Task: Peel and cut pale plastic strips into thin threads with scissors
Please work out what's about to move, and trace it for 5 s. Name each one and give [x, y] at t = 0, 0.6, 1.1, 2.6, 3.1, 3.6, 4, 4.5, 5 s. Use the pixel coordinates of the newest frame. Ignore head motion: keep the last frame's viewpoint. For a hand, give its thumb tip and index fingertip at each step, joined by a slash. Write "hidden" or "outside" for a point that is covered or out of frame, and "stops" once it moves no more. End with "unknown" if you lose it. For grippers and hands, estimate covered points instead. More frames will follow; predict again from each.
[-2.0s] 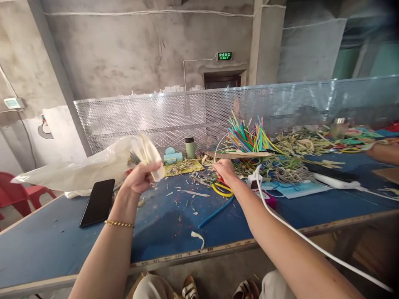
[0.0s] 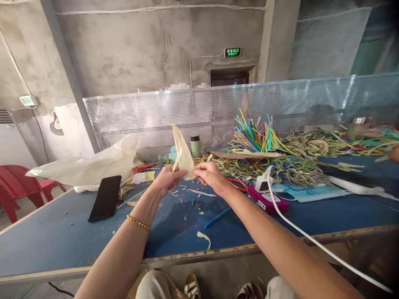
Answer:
bunch of pale strips: [183, 158] [184, 156] [185, 154] [142, 157] [180, 160] [183, 163] [188, 166] [189, 165] [184, 163]
thin pale strip: hidden hidden hidden [209, 151] [191, 153] [194, 159] [199, 155] [206, 153] [192, 157]
left hand: [191, 172]/[178, 175] [191, 177]/[184, 178] [193, 176]/[183, 178] [148, 158]/[140, 164] [190, 163]/[186, 171] [196, 171]/[186, 176] [200, 175]/[188, 180] [201, 177]/[195, 180] [197, 173]/[188, 176]
right hand: [194, 172]/[196, 176] [194, 178]/[194, 180] [191, 178]/[192, 178] [209, 166]/[210, 169] [189, 172]/[193, 175] [190, 167]/[194, 173] [193, 166]/[198, 171] [200, 159]/[202, 167] [193, 172]/[195, 175]

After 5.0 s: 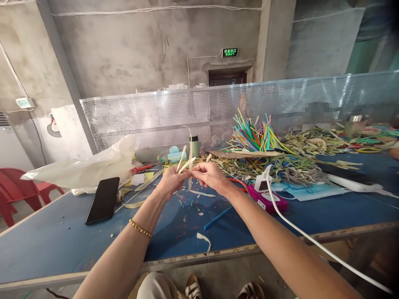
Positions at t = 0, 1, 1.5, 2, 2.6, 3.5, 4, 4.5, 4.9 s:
bunch of pale strips: [183, 164] [183, 163] [182, 161] [182, 160] [183, 160] [183, 161] [182, 159] [174, 158] [180, 159]
thin pale strip: [190, 158] [190, 157] [190, 157] [191, 159] [191, 158] [190, 160] [191, 160] [185, 158] [179, 143]
left hand: [195, 174]/[186, 177] [193, 173]/[185, 176] [194, 173]/[185, 176] [193, 173]/[186, 175] [192, 173]/[185, 175] [194, 172]/[184, 176] [193, 173]/[184, 176] [191, 169]/[181, 173] [187, 166]/[184, 173]
right hand: [192, 173]/[193, 175] [192, 175]/[192, 177] [191, 174]/[192, 176] [192, 172]/[193, 173] [191, 174]/[192, 175] [191, 172]/[193, 174] [191, 174]/[193, 175] [209, 163]/[207, 165] [187, 173]/[192, 180]

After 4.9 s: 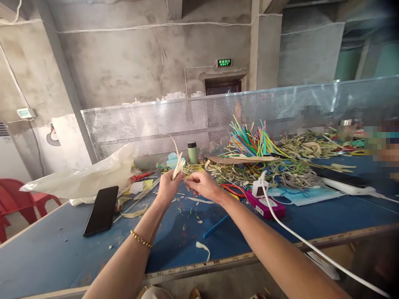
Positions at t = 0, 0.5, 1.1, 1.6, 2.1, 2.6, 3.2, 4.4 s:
bunch of pale strips: [178, 167] [174, 167] [173, 166] [162, 162] [153, 161] [156, 163] [157, 163] [159, 162]
thin pale strip: [177, 151] [174, 154] [167, 153] [162, 151] [158, 154] [161, 156] [161, 156] [166, 159]
yellow and red scissors: [231, 190] [231, 190] [219, 187] [178, 187] [173, 193] [175, 193] [174, 193] [180, 193]
left hand: [185, 173]/[182, 180] [185, 175]/[179, 180] [181, 176]/[177, 177] [175, 170]/[171, 173] [167, 165]/[163, 170] [173, 167]/[167, 171] [173, 167]/[168, 172] [176, 169]/[171, 172]
right hand: [185, 180]/[190, 187] [200, 176]/[201, 184] [218, 184]/[220, 179] [187, 181]/[192, 181] [176, 186]/[183, 186] [175, 187]/[183, 186] [176, 187]/[184, 187] [178, 187]/[186, 184]

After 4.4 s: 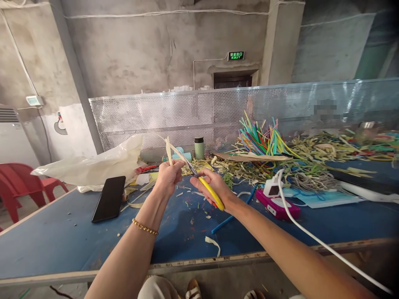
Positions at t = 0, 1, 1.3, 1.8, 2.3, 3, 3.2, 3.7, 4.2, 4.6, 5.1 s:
bunch of pale strips: [170, 154] [175, 155] [177, 155] [180, 155] [180, 156] [184, 158] [185, 158] [172, 151] [178, 155] [177, 155] [162, 153]
thin pale strip: [176, 151] [180, 151] [182, 152] [186, 149] [188, 149] [191, 150] [193, 150] [182, 150] [172, 149] [177, 147] [174, 151]
left hand: [187, 163]/[182, 165] [191, 166]/[186, 168] [192, 167]/[187, 169] [195, 168]/[188, 171] [199, 168]/[192, 171] [201, 171]/[195, 173] [202, 173]/[197, 174] [189, 157]/[186, 162] [182, 166]/[180, 170] [185, 166]/[183, 169] [182, 161]/[178, 163]
right hand: [188, 181]/[196, 179] [191, 181]/[198, 180] [191, 181]/[199, 180] [193, 178]/[199, 178] [192, 178]/[199, 178] [193, 178]/[200, 176] [195, 176]/[201, 175] [190, 181]/[196, 180] [189, 190]/[197, 185] [189, 188]/[197, 184] [194, 188]/[199, 182]

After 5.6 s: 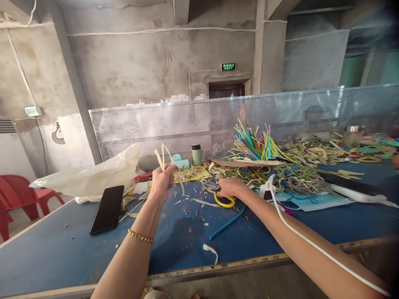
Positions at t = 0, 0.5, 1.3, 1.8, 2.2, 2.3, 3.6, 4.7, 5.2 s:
bunch of pale strips: [161, 162] [177, 166] [170, 163] [166, 165] [179, 165] [180, 169] [194, 175] [195, 169] [217, 167]
thin pale strip: [171, 159] [184, 167] [180, 173] hidden hidden hidden hidden hidden hidden
left hand: [178, 167]/[175, 170] [186, 173]/[183, 179] [183, 174]/[180, 178] [184, 169]/[182, 173] [186, 170]/[185, 177] [189, 174]/[188, 177] [198, 182]/[193, 193] [199, 177]/[192, 190] [205, 196]/[195, 207]
right hand: [218, 193]/[219, 188] [184, 173]/[189, 176] [234, 157]/[231, 157] [187, 177]/[189, 184] [207, 174]/[206, 177] [203, 176]/[202, 179] [197, 170]/[195, 174] [192, 169]/[187, 172] [217, 153]/[218, 160]

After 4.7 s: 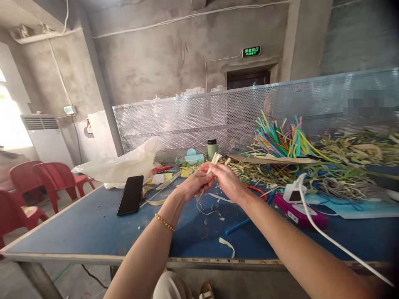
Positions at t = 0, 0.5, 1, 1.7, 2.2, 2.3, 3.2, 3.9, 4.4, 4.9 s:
bunch of pale strips: [213, 164] [237, 163] [232, 160] [225, 157] [223, 157] [223, 157] [220, 159] stops
left hand: [217, 172]/[210, 185] [223, 192]/[211, 202] [134, 177]/[124, 179] [143, 188]/[126, 178] [143, 186]/[126, 178] [144, 187]/[126, 178] [144, 186]/[126, 178] [144, 186]/[126, 178] [144, 187]/[125, 179] [127, 187]/[114, 186]
right hand: [210, 163]/[204, 167] [237, 149]/[238, 156] unknown

